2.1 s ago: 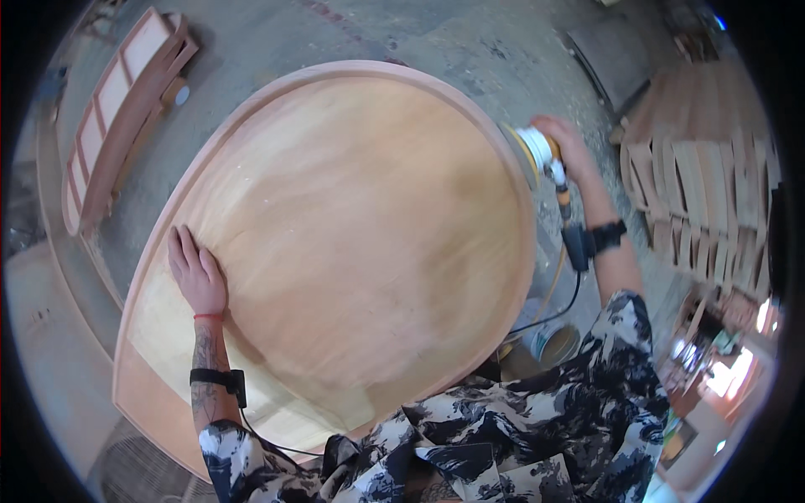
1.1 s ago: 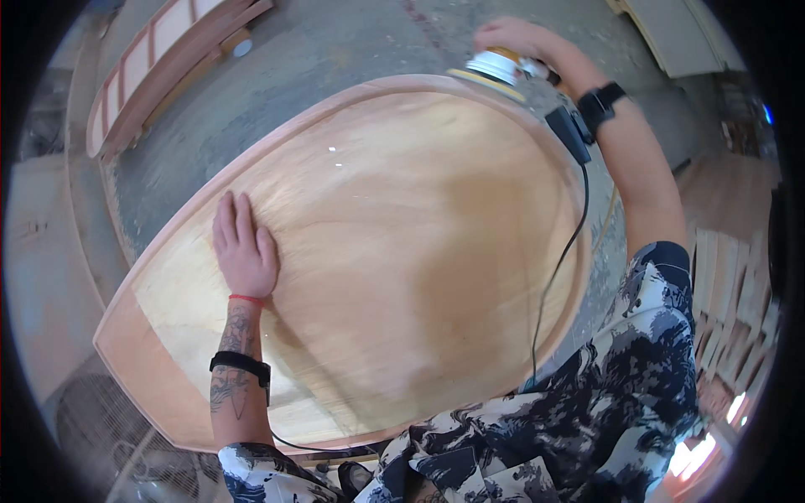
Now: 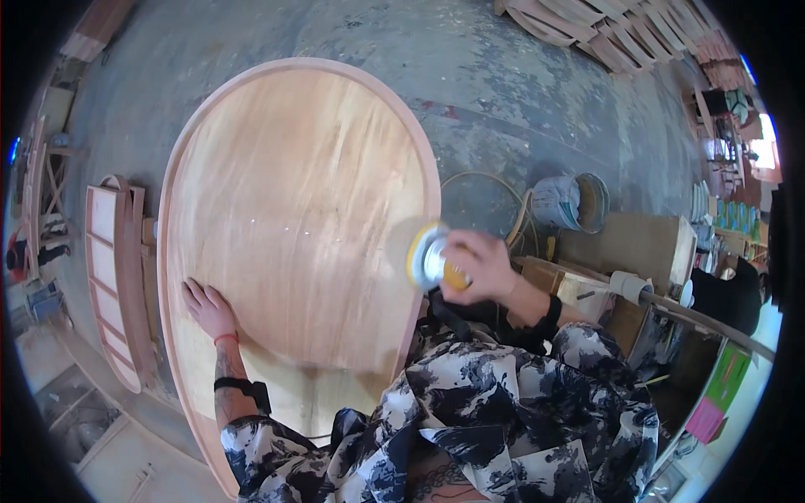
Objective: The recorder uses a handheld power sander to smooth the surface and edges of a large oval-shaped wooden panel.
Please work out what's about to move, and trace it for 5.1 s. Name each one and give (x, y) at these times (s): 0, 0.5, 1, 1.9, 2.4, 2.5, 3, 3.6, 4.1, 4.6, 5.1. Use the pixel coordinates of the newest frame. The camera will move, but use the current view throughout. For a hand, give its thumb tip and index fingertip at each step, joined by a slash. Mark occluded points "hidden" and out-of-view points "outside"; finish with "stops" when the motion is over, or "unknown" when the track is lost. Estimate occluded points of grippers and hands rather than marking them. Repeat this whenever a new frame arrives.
yellow and white pneumatic orbital sander: (436, 260) (333, 51) (151, 201) (418, 73) (324, 238) (323, 261) (263, 131) (290, 252) (236, 299) (251, 392) (328, 343)
left hand: (205, 290)/(187, 281) (237, 341)/(213, 326) (239, 327)/(209, 309) (209, 318)/(186, 305) (193, 313)/(177, 311) (199, 324)/(183, 324) (308, 388)/(282, 390) (322, 336)/(300, 340) (391, 301)/(396, 297) (390, 361)/(394, 353) (275, 380)/(267, 372)
right hand: (445, 281)/(444, 254) (314, 39)/(320, 31) (132, 212)/(128, 192) (414, 59)/(419, 52) (345, 250)/(325, 220) (347, 276)/(318, 255) (263, 129)/(242, 112) (302, 251)/(274, 251) (235, 306)/(209, 297) (255, 393)/(230, 393) (336, 339)/(296, 334)

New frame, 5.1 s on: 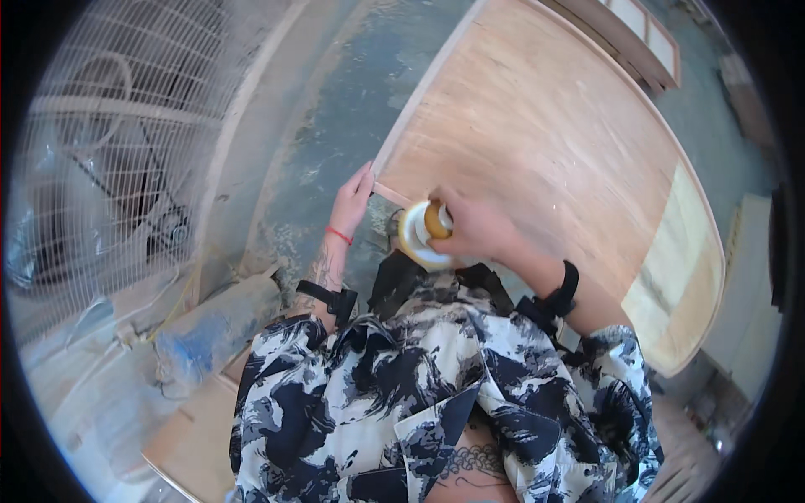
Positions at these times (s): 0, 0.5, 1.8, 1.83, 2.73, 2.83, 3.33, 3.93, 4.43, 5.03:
yellow and white pneumatic orbital sander: (429, 229) (475, 175) (454, 200) (468, 204) (401, 220) (412, 226) (567, 228) (592, 239) (479, 161) (546, 252)
left hand: (369, 167)/(373, 159) (389, 160)/(386, 141) (365, 215)/(366, 197) (374, 216)/(378, 197) (349, 236)/(351, 218) (351, 231)/(354, 213) (467, 229)/(481, 213) (456, 226)/(465, 208) (426, 255)/(427, 242) (468, 227)/(482, 209)
right hand: (435, 237)/(438, 196) (478, 171)/(465, 146) (444, 188)/(438, 167) (461, 195)/(454, 172) (396, 223)/(392, 192) (407, 229)/(403, 198) (564, 225)/(560, 206) (585, 232)/(582, 229) (473, 146)/(478, 141) (545, 253)/(553, 235)

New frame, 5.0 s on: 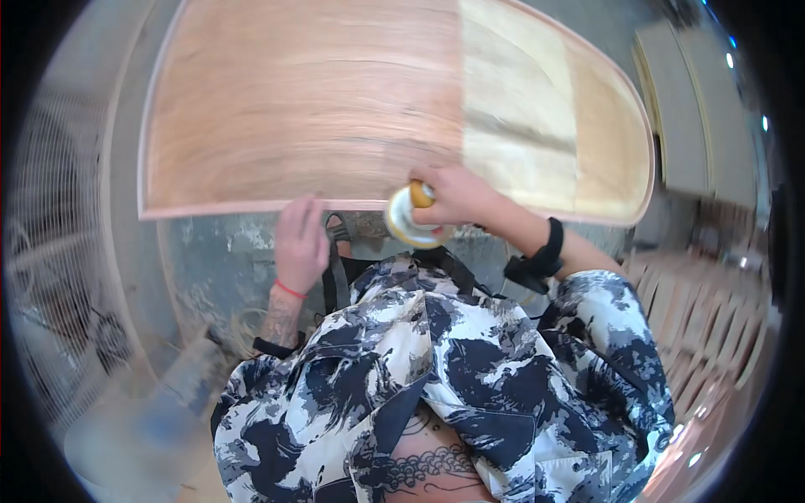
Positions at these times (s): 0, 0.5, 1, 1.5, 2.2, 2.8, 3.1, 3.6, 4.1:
yellow and white pneumatic orbital sander: (418, 210) (516, 207) (384, 215) (310, 247) (489, 218) (428, 208) (291, 258) (353, 258) (476, 221)
left hand: (317, 231)/(320, 205) (335, 249)/(342, 225) (262, 290)/(256, 269) (260, 299)/(252, 279) (344, 276)/(353, 252) (293, 282)/(297, 256) (227, 299)/(224, 274) (271, 296)/(275, 267) (356, 277)/(366, 251)
right hand: (416, 214)/(418, 186) (511, 199)/(506, 183) (366, 203)/(364, 203) (309, 259)/(311, 225) (485, 213)/(480, 189) (414, 200)/(409, 198) (277, 256)/(269, 229) (347, 264)/(339, 236) (477, 221)/(469, 195)

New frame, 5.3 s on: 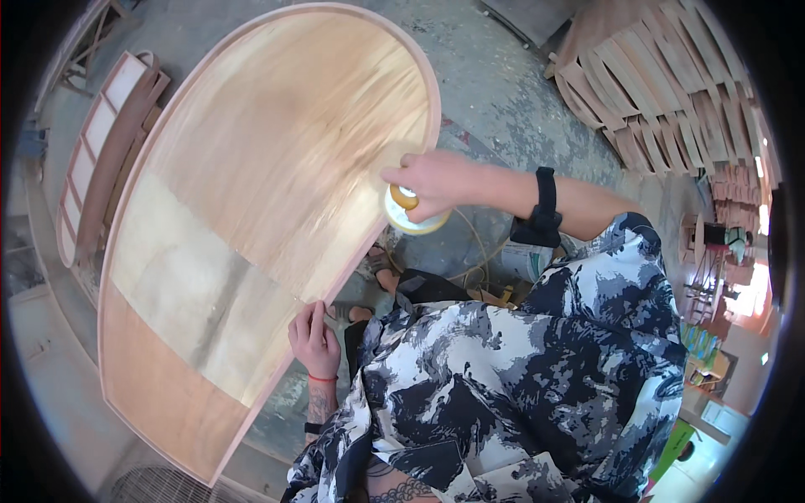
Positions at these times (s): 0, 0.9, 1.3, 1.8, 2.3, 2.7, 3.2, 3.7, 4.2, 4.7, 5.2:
yellow and white pneumatic orbital sander: (413, 205) (432, 160) (437, 93) (436, 5) (454, 162) (438, 176) (415, 210) (246, 398) (210, 468) (235, 432) (265, 436)
left hand: (321, 327)/(320, 303) (326, 328)/(323, 307) (331, 339)/(329, 318) (351, 347)/(348, 327) (343, 342)/(339, 321) (353, 322)/(345, 301) (331, 371)/(314, 354) (240, 435)/(227, 431) (239, 485)/(231, 484) (203, 441)/(189, 435) (228, 414)/(217, 399)
right hand: (415, 215)/(399, 184) (423, 165)/(401, 140) (440, 96)/(416, 74) (442, 9)/outside (465, 174)/(452, 142) (440, 186)/(422, 162) (400, 223)/(377, 195) (239, 406)/(229, 384) (208, 473)/(193, 458) (243, 443)/(218, 419) (270, 448)/(267, 428)

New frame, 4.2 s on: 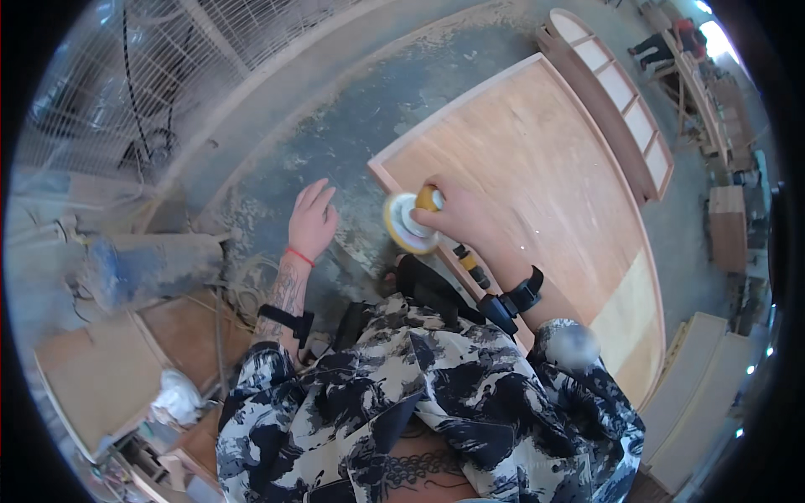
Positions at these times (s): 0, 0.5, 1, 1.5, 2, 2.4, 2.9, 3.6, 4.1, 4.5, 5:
yellow and white pneumatic orbital sander: (415, 216) (492, 318) (472, 342) (420, 303) (483, 355) (408, 306) (474, 386) (460, 353) (439, 333) (510, 387) (481, 346)
left hand: (330, 207)/(332, 191) (470, 247)/(491, 242) (458, 268)/(481, 268) (448, 265)/(481, 265) (447, 261)/(482, 260) (445, 283)/(484, 285) (438, 280)/(479, 287) (431, 276)/(473, 284) (454, 283)/(485, 283) (520, 323)/(547, 316) (522, 300)/(552, 296)
right hand: (417, 214)/(428, 189) (485, 327)/(503, 299) (455, 340)/(483, 349) (395, 299)/(433, 307) (476, 353)/(496, 365) (384, 300)/(414, 312) (475, 393)/(474, 399) (442, 344)/(462, 359) (414, 321)/(444, 325) (501, 383)/(519, 397) (457, 337)/(483, 356)

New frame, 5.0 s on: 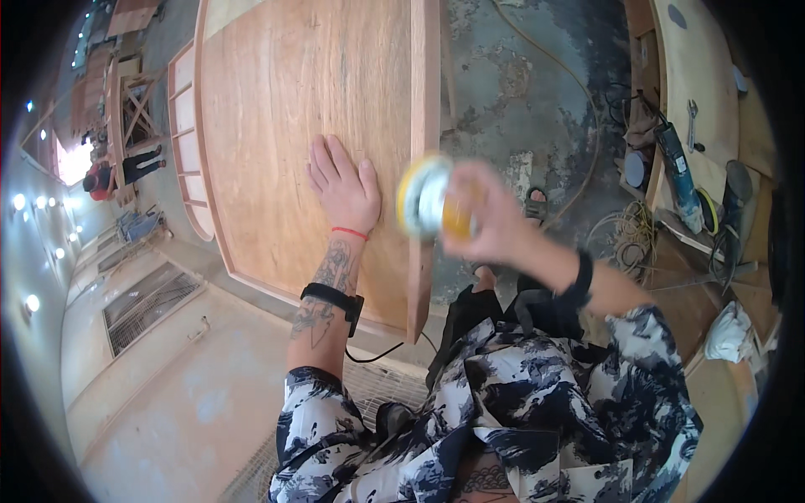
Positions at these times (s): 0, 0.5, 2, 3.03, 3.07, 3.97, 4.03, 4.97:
yellow and white pneumatic orbital sander: (435, 201) (407, 45) (407, 242) (403, 291) (398, 280) (366, 216) (356, 221) (349, 245)
left hand: (365, 164)/(331, 138) (353, 175)/(322, 153) (338, 263)/(317, 244) (281, 104)/(234, 95) (274, 96)/(228, 87) (269, 63)/(227, 50) (259, 58)/(221, 47) (245, 110)/(211, 92)
right hand: (444, 237)/(442, 196) (417, 60)/(407, 19) (428, 277)/(398, 253) (425, 317)/(409, 322) (424, 307)/(407, 311) (378, 266)/(342, 227) (375, 270)/(337, 233) (382, 287)/(357, 277)

